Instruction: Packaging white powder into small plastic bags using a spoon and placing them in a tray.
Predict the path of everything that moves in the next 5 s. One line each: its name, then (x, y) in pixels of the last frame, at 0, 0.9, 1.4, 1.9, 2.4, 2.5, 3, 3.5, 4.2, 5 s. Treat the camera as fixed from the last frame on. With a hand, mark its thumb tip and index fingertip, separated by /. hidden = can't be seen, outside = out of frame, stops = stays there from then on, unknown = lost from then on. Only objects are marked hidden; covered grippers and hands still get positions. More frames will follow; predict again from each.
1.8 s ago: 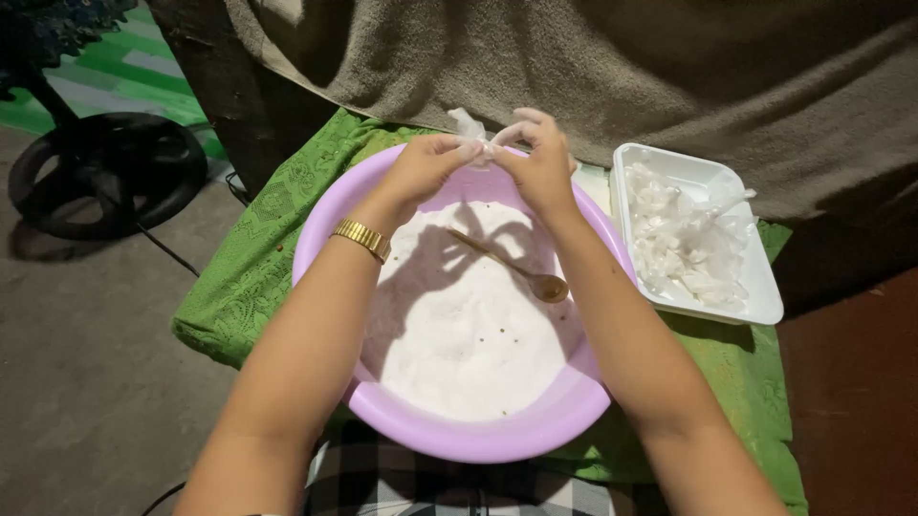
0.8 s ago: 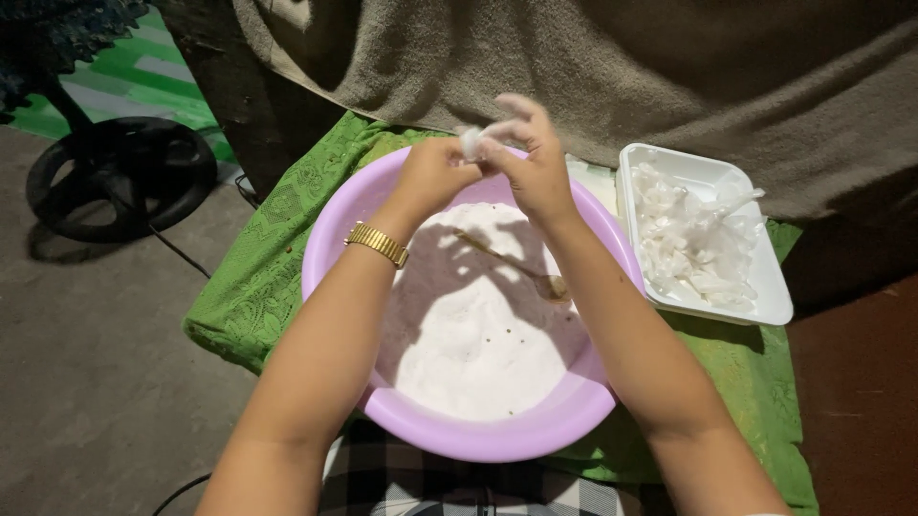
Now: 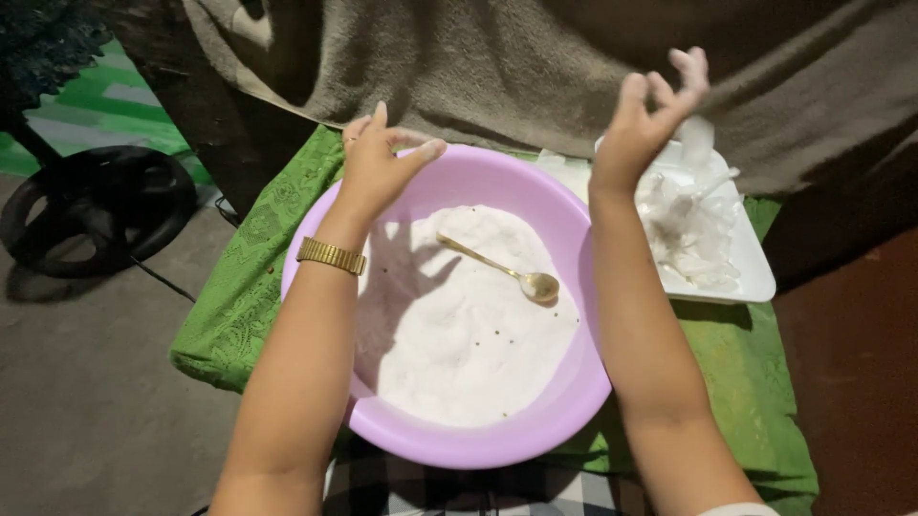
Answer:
gold metal spoon: (498, 267) (498, 267) (498, 267) (498, 267) (498, 267) (498, 267) (496, 276) (464, 194) (535, 147) (542, 136)
small clear plastic bag: hidden hidden (460, 107) (403, 197) (385, 180) (379, 179) (399, 192) (392, 173) (415, 201) (429, 216)
left hand: (444, 148)/(438, 147) (441, 173)/(437, 129) (400, 123)/(402, 114) (406, 123)/(404, 133) (393, 115)/(384, 120) (388, 116)/(382, 127) (432, 155)/(397, 175) (405, 120)/(394, 171) (435, 163)/(393, 195) (453, 177)/(432, 210)
right hand: (642, 79)/(673, 55) (528, 163)/(532, 170) (521, 97)/(510, 90) (428, 199)/(414, 184) (447, 261)/(456, 247) (446, 268)/(456, 253) (445, 249)/(453, 236) (480, 131)/(467, 149) (589, 99)/(562, 112) (609, 77)/(580, 98)

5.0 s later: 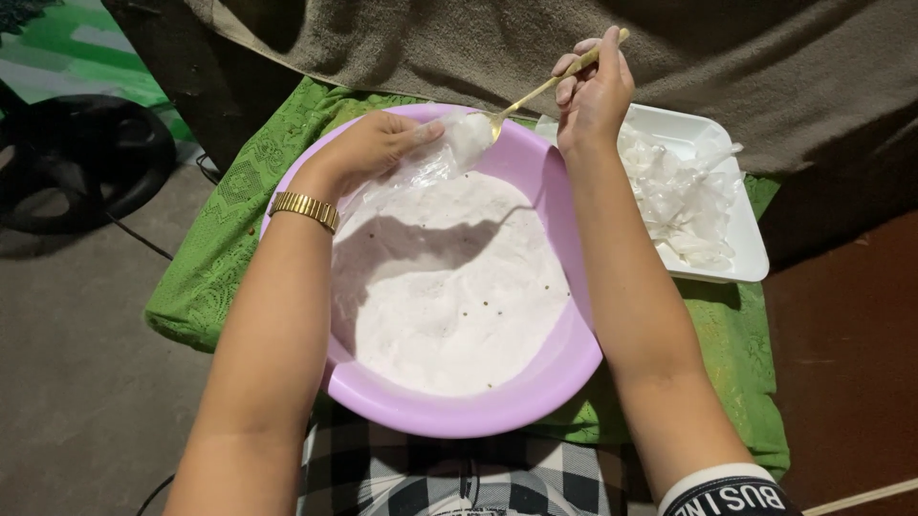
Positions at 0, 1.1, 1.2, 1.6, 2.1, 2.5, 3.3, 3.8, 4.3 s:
gold metal spoon: (542, 87) (567, 51) (558, 72) (476, 202) (459, 252) stops
small clear plastic bag: (419, 169) (388, 199) (386, 200) (394, 169) (420, 169) (418, 143) (455, 108) (436, 125) (411, 120)
left hand: (446, 128)/(422, 163) (430, 106)/(439, 101) (427, 98)/(431, 105) (397, 52)/(405, 72) (409, 50)/(420, 79) (419, 53)/(420, 78) (462, 122)/(467, 142) (453, 138)/(437, 152) (427, 75)/(428, 80)
right hand: (616, 26)/(584, 49) (671, 2)/(642, 5) (642, 9)/(620, 12) (458, 145)/(458, 146) (437, 100)/(446, 78) (449, 79)/(460, 78) (543, 38)/(535, 41) (456, 135)/(459, 129) (404, 158)/(383, 178)

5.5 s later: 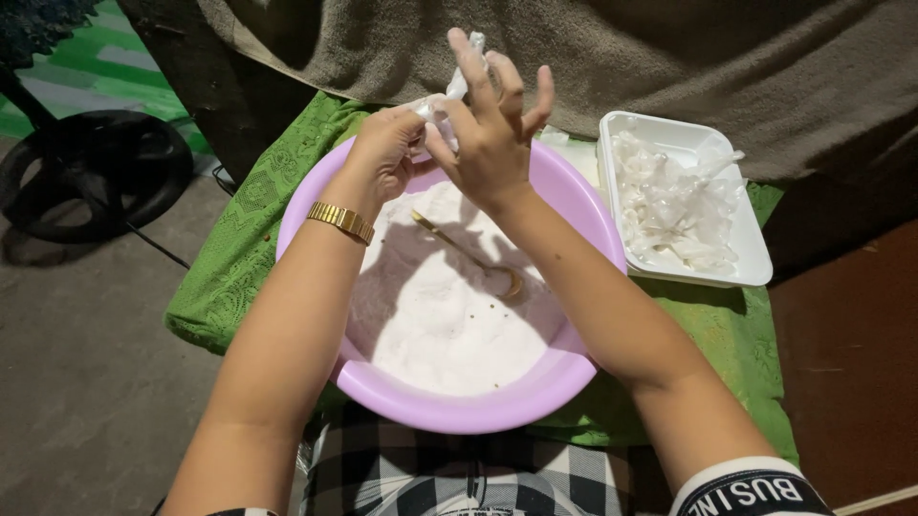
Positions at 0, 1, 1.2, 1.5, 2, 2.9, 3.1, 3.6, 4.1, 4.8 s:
small clear plastic bag: hidden hidden hidden hidden hidden hidden hidden (560, 143) (466, 77) (414, 105)
left hand: (426, 135)/(411, 131) (437, 103)/(425, 66) (436, 112)/(430, 60) (436, 123)/(441, 67) (464, 117)/(418, 47) (443, 96)/(384, 12) (436, 96)/(384, 19) (431, 119)/(392, 29) (463, 109)/(396, 22) (417, 71)/(422, 108)
right hand: (431, 113)/(445, 116) (463, 117)/(454, 110) (454, 112)/(456, 114) (451, 125)/(455, 124) (462, 96)/(462, 96) (598, 74)/(596, 72) (558, 137)/(557, 142) (562, 134)/(563, 140) (494, 55)/(478, 50) (420, 231)/(435, 217)

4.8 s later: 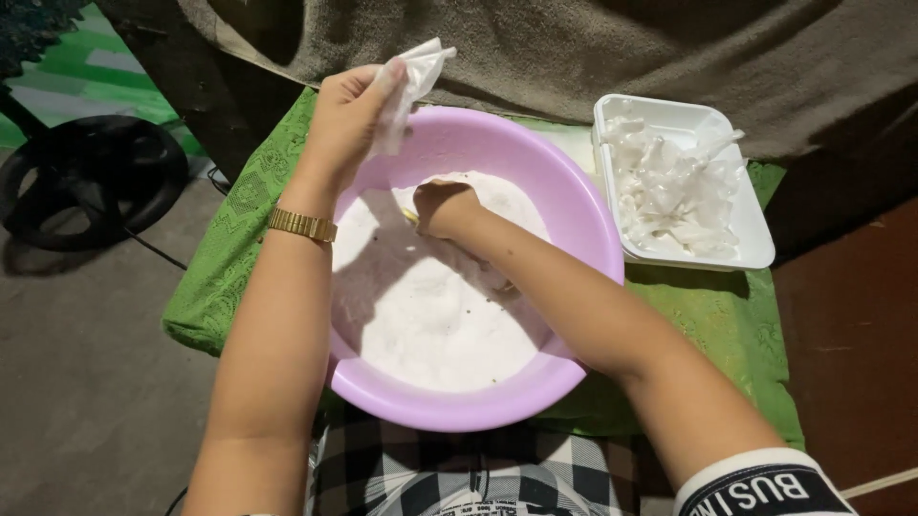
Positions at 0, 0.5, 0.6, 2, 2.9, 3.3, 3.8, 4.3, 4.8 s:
gold metal spoon: (462, 254) (441, 166) (436, 171) (522, 48) (455, 243) stops
small clear plastic bag: (402, 100) (393, 99) (395, 101) (401, 155) (439, 110) (469, 85) (413, 101) (428, 98) (437, 57)
left hand: (403, 64)/(410, 103) (391, 50)/(421, 97) (392, 53)/(423, 99) (433, 106)/(442, 129) (470, 121)/(483, 127) (452, 111)/(442, 135) (421, 68)/(423, 69) (428, 101)/(440, 96) (418, 78)/(422, 85)
right hand: (417, 228)/(432, 213) (466, 104)/(459, 115) (455, 122)/(450, 129) outside/(562, 10) (450, 82)/(451, 98) (488, 71)/(462, 12) (419, 142)/(422, 165) (420, 120)/(431, 111) (499, 61)/outside

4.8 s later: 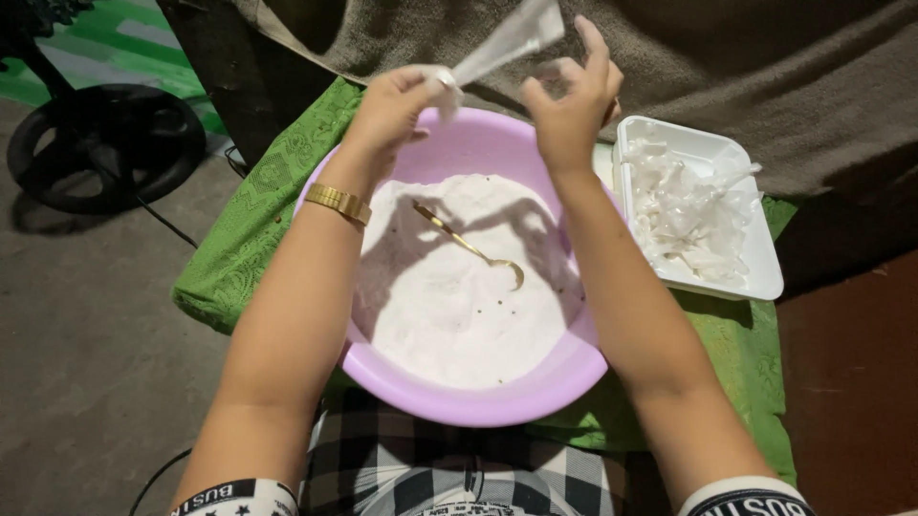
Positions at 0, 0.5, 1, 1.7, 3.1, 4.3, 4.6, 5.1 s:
small clear plastic bag: (473, 66) (475, 84) (467, 95) (474, 96) hidden hidden hidden hidden
small clear plastic bag: hidden hidden hidden hidden hidden (448, 41) (416, 61) (404, 124)
left hand: (453, 85)/(456, 91) (461, 97)/(464, 102) (472, 106)/(460, 73) (466, 88)/(438, 55) (482, 124)/(478, 88) (447, 53)/outside (379, 16)/(396, 18) (399, 65)/(399, 36)
right hand: (532, 77)/(577, 17) (456, 108)/(467, 105) (474, 98)/(527, 37) (481, 93)/(477, 86) (535, 137)/(534, 128) (430, 130)/(433, 122) (429, 144)/(435, 155) (427, 237)/(449, 224)

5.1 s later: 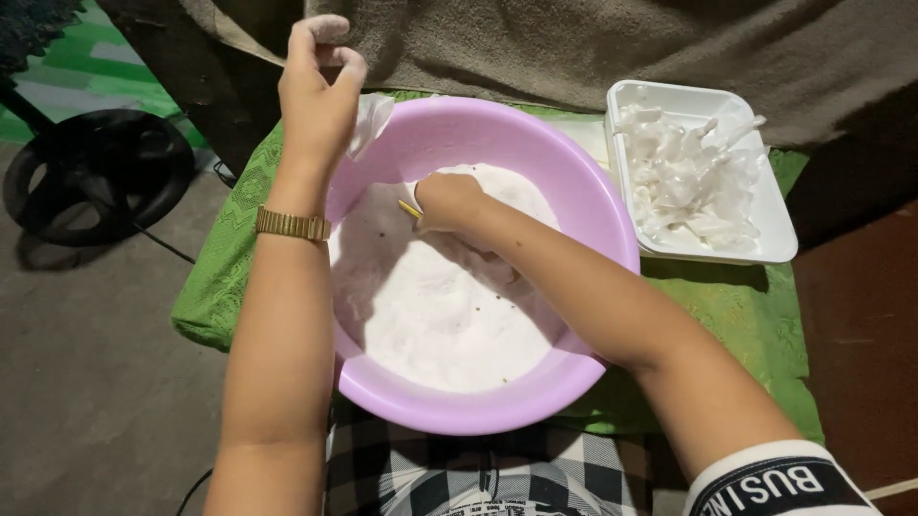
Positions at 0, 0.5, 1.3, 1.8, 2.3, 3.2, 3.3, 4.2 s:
gold metal spoon: (456, 238) (459, 227) (441, 155) (550, 51) (531, 47) (448, 167) (464, 141) (499, 38)
small clear plastic bag: (367, 122) (369, 113) (387, 142) (386, 152) (383, 157) (390, 145) (388, 142) (395, 145)
left hand: (352, 58)/(346, 26) (357, 121)/(358, 110) (415, 100)/(418, 116) (422, 97)/(369, 135) (424, 95)/(384, 140) (395, 68)/(378, 119) (394, 64)/(373, 119) (409, 74)/(396, 123)
right hand: (414, 234)/(437, 216) (430, 205)/(420, 209) (459, 105)/(455, 108) (615, 4)/(592, 22) outside/(574, 6) (468, 100)/(459, 109) (479, 92)/(484, 90) outside

